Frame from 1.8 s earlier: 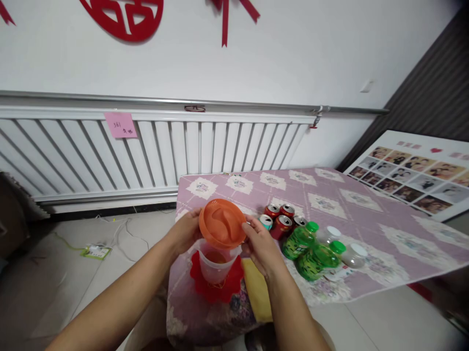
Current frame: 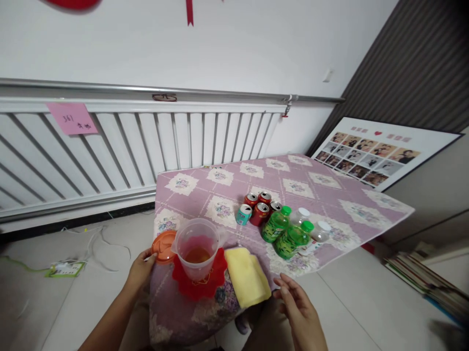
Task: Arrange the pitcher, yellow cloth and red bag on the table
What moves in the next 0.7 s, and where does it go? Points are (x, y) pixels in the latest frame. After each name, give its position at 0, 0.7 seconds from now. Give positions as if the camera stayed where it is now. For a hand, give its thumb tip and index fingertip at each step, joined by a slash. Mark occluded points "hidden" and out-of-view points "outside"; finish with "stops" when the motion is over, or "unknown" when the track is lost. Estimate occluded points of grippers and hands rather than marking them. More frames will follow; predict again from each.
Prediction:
left hand: (159, 251)/(158, 250) (175, 296)/(175, 298)

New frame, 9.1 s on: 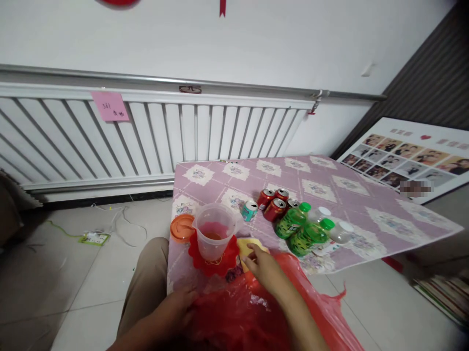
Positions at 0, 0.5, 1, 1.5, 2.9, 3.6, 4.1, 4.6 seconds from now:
orange pitcher lid: (183, 227) (183, 227) (183, 227) (183, 225) (193, 187) stops
clear plastic pitcher: (214, 233) (217, 232) (217, 230) (218, 216) (218, 177) stops
red scalloped mat: (213, 255) (215, 254) (215, 250) (216, 235) (217, 191) stops
right hand: (245, 257)/(244, 245) (233, 253)/(233, 244) (233, 252)/(233, 242) (230, 241)/(231, 235) (222, 193)/(225, 194) (225, 200)/(228, 195) (246, 207)/(250, 197) (250, 208)/(255, 195)

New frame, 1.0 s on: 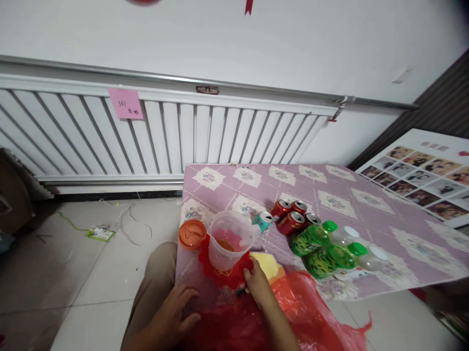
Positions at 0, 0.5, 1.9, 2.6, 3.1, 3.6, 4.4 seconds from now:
orange pitcher lid: (193, 234) (192, 233) (202, 192) stops
clear plastic pitcher: (229, 242) (229, 227) (229, 183) stops
red scalloped mat: (226, 264) (227, 247) (227, 197) stops
red plastic bag: (282, 318) (282, 318) (282, 318) (282, 318) (283, 316) (284, 314) (287, 342)
left hand: (191, 315)/(199, 296) (190, 249)/(182, 226) (204, 199)/(198, 188) (211, 235)/(212, 220) unknown
right hand: (244, 268)/(244, 256) (242, 255)/(242, 248) (233, 201)/(236, 201) (238, 209)/(240, 204) (259, 218)/(264, 207) (266, 222)/(271, 208) (329, 317)/(332, 329)

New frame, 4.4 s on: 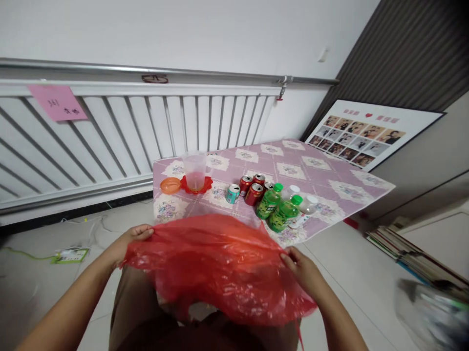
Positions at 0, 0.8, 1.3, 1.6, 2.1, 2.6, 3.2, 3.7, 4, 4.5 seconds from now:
red plastic bag: (216, 265) (208, 229) (221, 261) (218, 260) (222, 254) (220, 251) (214, 255) (219, 259) (204, 255) (200, 259)
left hand: (159, 231)/(156, 237) (162, 262)/(172, 256) (177, 281)/(184, 277) (172, 215)/(173, 219) (186, 223)/(186, 224) (176, 199)/(179, 198) (155, 205)/(157, 199) (170, 263)/(160, 249) (134, 263)/(137, 258) (127, 283)/(131, 272)
right hand: (279, 253)/(282, 261) (251, 208)/(245, 206) (262, 233)/(256, 228) (263, 232)/(260, 225) (206, 288)/(201, 256) (210, 292)/(203, 259) (211, 286)/(204, 260) (284, 266)/(272, 256) (265, 265)/(258, 261) (268, 255)/(271, 251)

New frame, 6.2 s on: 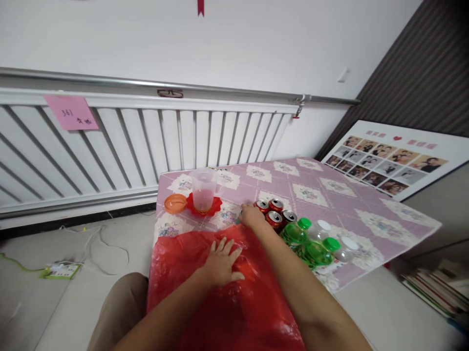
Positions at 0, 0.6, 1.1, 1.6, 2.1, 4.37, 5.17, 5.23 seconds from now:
folded yellow cloth: (254, 295) (254, 295) (254, 295) (254, 295) (254, 295) (275, 280) (265, 288) (266, 289)
red plastic bag: (224, 291) (220, 281) (221, 283) (216, 287) (219, 299) (213, 295) (211, 299) (211, 299)
left hand: (245, 279)/(240, 247) (245, 267)/(238, 240) (203, 253)/(207, 242) (181, 255)/(174, 238) (190, 317)/(198, 281) outside/(252, 343) unknown
right hand: (239, 215)/(242, 209) (234, 207)/(237, 202) (222, 236)/(220, 226) (231, 242)/(233, 228) (248, 273)/(243, 253) (291, 327)/(278, 295) (271, 336)/(271, 313) (273, 348)/(268, 330)

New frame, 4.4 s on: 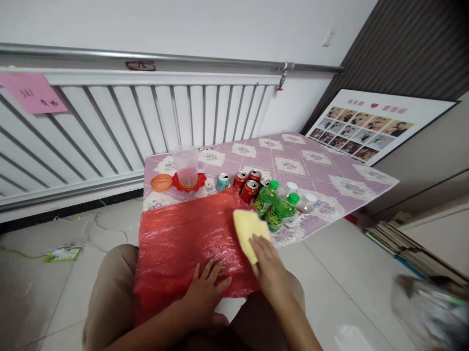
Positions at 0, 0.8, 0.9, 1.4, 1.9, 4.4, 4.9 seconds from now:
folded yellow cloth: (251, 233) (244, 241) (244, 242) (244, 242) (244, 242) (244, 242) (246, 234)
right hand: (258, 261)/(249, 240) (244, 270)/(245, 255) (244, 277)/(242, 267) (246, 264)/(245, 260) (250, 260)/(247, 259) (251, 252)/(256, 256) (255, 243)/(258, 242)

